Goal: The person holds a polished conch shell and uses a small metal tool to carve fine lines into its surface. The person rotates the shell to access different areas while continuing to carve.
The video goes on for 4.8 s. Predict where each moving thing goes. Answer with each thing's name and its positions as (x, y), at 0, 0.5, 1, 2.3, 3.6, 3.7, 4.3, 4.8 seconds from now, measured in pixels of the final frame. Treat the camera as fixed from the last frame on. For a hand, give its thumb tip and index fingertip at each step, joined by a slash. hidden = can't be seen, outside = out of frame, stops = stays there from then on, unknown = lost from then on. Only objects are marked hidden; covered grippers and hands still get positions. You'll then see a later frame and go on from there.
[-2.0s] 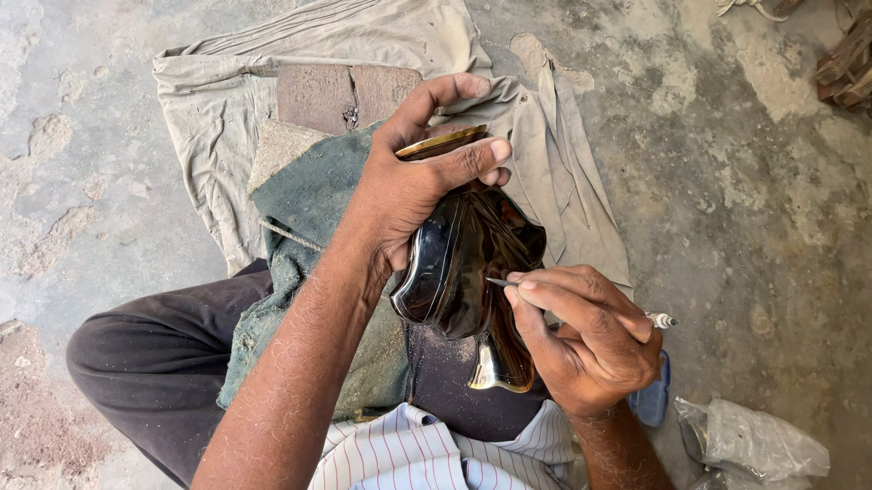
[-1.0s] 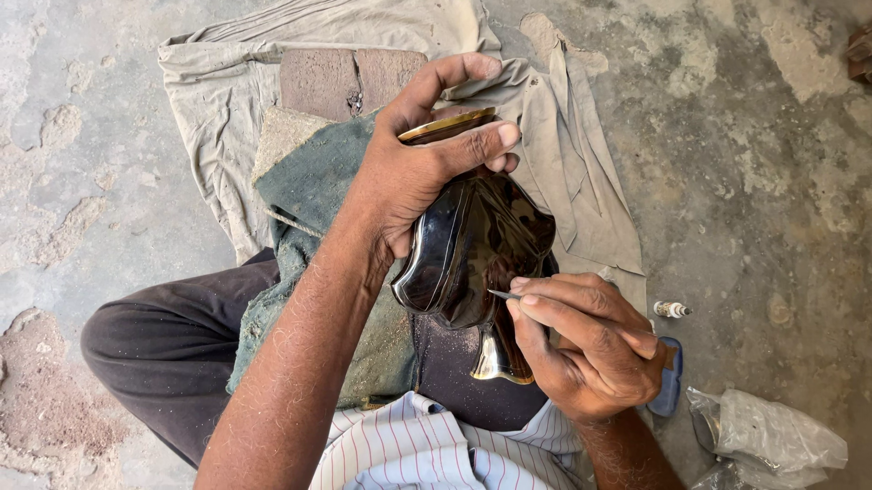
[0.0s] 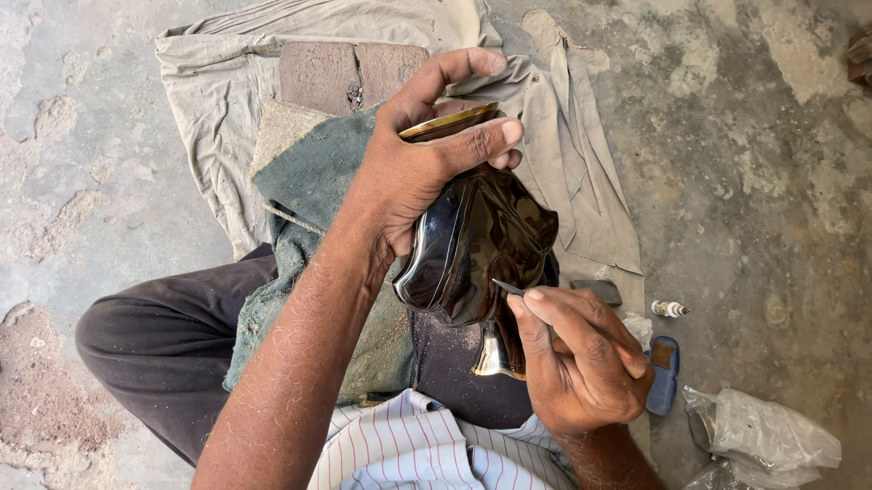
thin metal carving tool: (518, 291) (517, 300) (519, 312) (532, 266) (520, 274) (520, 280) (521, 298) (520, 309)
left hand: (518, 135)/(500, 65) (517, 133)/(498, 62) (529, 130)/(508, 58) (529, 139)/(513, 69) (530, 142)/(512, 75) (528, 142)/(513, 75) (534, 139)/(519, 75) (539, 135)/(525, 71)
right hand: (519, 302)/(538, 291) (517, 304)/(534, 299) (519, 314)/(534, 311) (538, 273)/(555, 272) (522, 279)/(541, 272) (521, 284)/(540, 279) (521, 302)/(537, 294) (523, 310)/(536, 307)

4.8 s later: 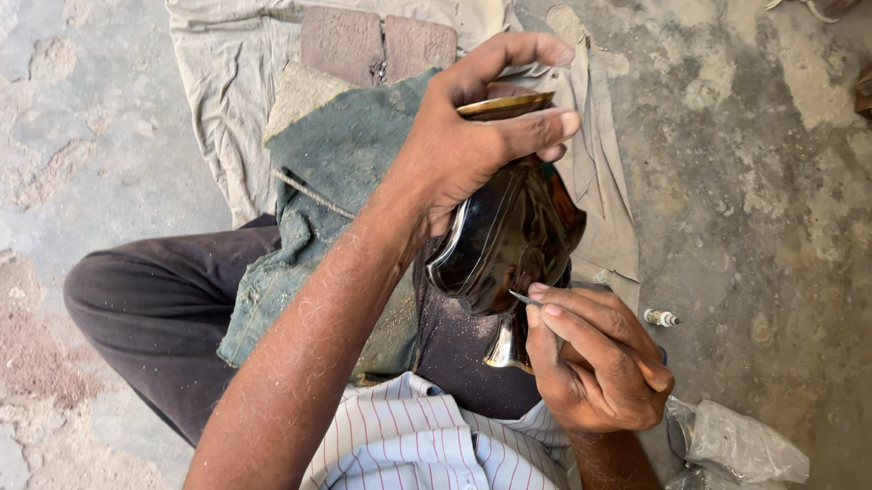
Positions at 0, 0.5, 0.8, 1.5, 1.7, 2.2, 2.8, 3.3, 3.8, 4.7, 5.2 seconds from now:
glossy dark vase-shaped ornament with brass rim: (510, 233) (516, 230) (514, 229) (501, 224) (502, 225) (504, 224) (506, 223) (484, 229) (482, 226) (485, 226) (491, 222)
thin metal carving tool: (534, 304) (532, 319) (528, 325) (543, 317) (542, 317) (539, 320) (533, 321) (562, 288) (539, 245) (540, 242) (542, 264)
left hand: (574, 126)/(566, 60) (585, 122)/(575, 52) (585, 124)/(571, 55) (559, 99)/(532, 56) (558, 100)/(532, 53) (565, 102)/(533, 46) (565, 103)/(535, 43) (575, 136)/(574, 107) (593, 152)/(591, 135) (597, 155)/(594, 135) (599, 151)/(598, 134)
right hand: (536, 305)/(552, 302) (531, 322)/(545, 323) (528, 324)/(537, 323) (542, 320)/(563, 319) (539, 322)/(561, 318) (534, 327)/(555, 321) (526, 330)/(547, 324) (562, 295)/(592, 290) (538, 250)/(560, 244) (543, 252)/(559, 241) (544, 264)/(562, 263)

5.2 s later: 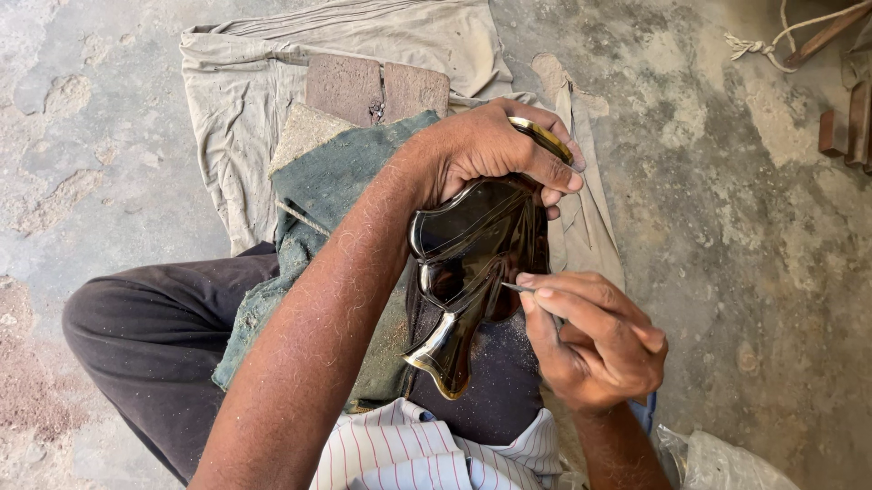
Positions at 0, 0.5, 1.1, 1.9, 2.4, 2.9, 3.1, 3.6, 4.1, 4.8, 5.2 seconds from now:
thin metal carving tool: (529, 290) (532, 283) (528, 294) (519, 319) (517, 330) (513, 334) (520, 333) (533, 266) (530, 264) (532, 280) (531, 279)
right hand: (530, 290)/(546, 288) (529, 290)/(547, 283) (526, 296)/(546, 295) (520, 325)/(531, 321) (512, 334)/(525, 328) (506, 343)/(517, 339) (512, 336)/(525, 336) (528, 268)/(548, 265) (529, 265)/(544, 261) (530, 283)/(547, 281) (529, 283)/(546, 278)

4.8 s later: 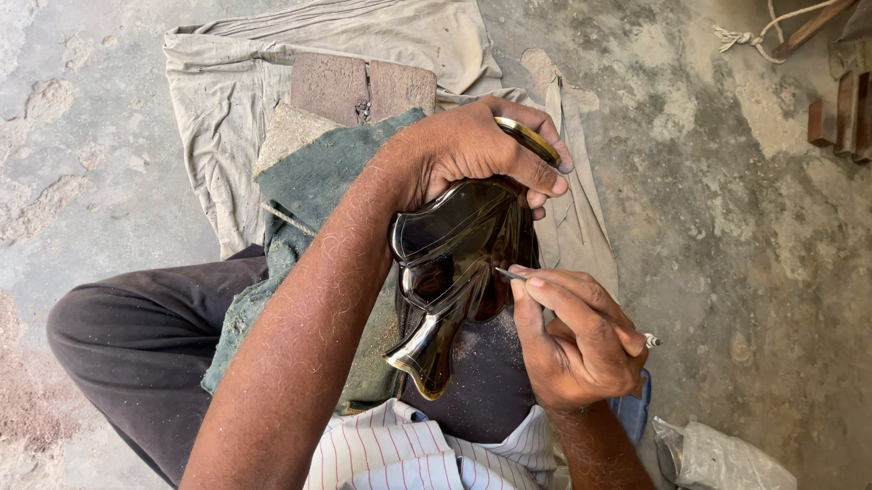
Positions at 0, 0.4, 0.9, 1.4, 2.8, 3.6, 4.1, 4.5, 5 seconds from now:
glossy dark vase-shaped ornament with brass rim: (461, 252) (458, 250) (465, 250) (466, 249) (473, 244) (454, 277) stops
thin metal carving tool: (520, 278) (519, 276) (518, 302) (514, 305) (507, 334) (514, 235) (504, 226) (503, 227) (507, 239)
left hand: (566, 193)/(567, 173) (565, 194)/(566, 174) (568, 194)/(570, 172) (570, 192)/(570, 171) (569, 190)/(577, 169) (528, 181)/(534, 169) stops
right hand: (518, 280)/(534, 278) (517, 280)/(534, 275) (515, 306)/(534, 303) (514, 308)/(526, 303) (501, 343)/(514, 341) (517, 238)/(542, 227) (508, 231)/(524, 227) (504, 230)/(519, 225) (505, 240)/(522, 237)

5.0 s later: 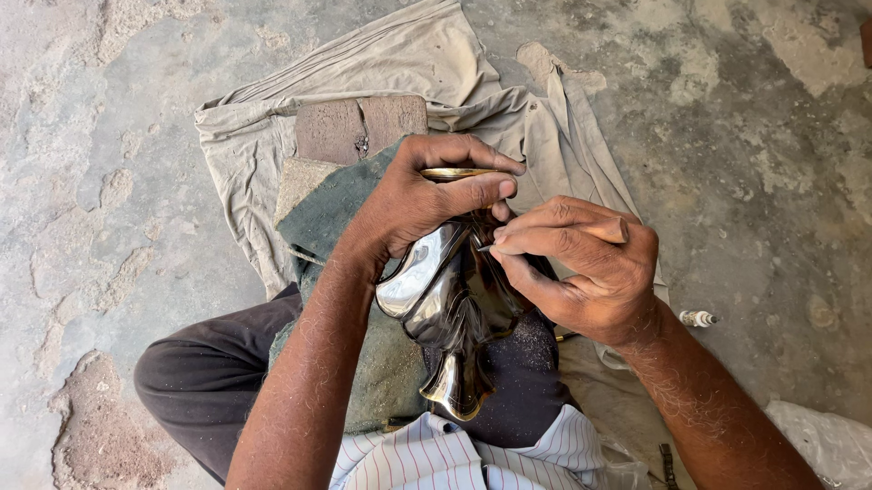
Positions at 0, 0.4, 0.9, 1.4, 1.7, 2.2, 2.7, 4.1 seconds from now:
glossy dark vase-shaped ornament with brass rim: (455, 287) (455, 286) (452, 285) (452, 285) (453, 284) (453, 284) (458, 285) (503, 273)
thin metal carving tool: (496, 246) (505, 261) (511, 279) (522, 302) (528, 311) (534, 323) (562, 324) (526, 229)
left hand: (507, 187)/(515, 172) (505, 187)/(514, 171) (507, 187)/(512, 171) (508, 188)/(510, 173) (511, 188)/(513, 173) (509, 189)/(513, 174) (505, 185)/(508, 172) (510, 170)/(516, 146)
right hand: (496, 247)/(507, 243) (504, 263)/(513, 258) (511, 286)/(522, 277) (522, 312)/(530, 302) (530, 321)/(538, 313) (522, 332)/(542, 326) (570, 328)/(582, 323) (529, 231)/(539, 216)

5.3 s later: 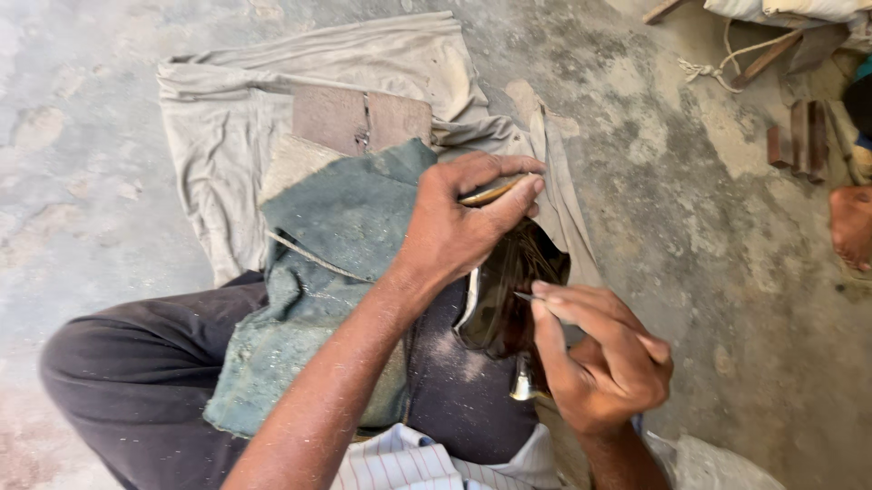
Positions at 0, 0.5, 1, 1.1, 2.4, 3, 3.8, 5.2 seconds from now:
glossy dark vase-shaped ornament with brass rim: (511, 287) (521, 284) (517, 266) (504, 276) (492, 274) (495, 276) (499, 275) (481, 279)
thin metal carving tool: (540, 299) (564, 318) (546, 320) (540, 321) (525, 293) (518, 328) (509, 357) (516, 252)
left hand: (535, 189)/(537, 170) (537, 183)/(534, 172) (536, 190)/(525, 146) (511, 197)/(503, 151) (509, 194)/(502, 145) (506, 191)/(504, 138) (507, 192)/(504, 146) (491, 205)/(488, 144)

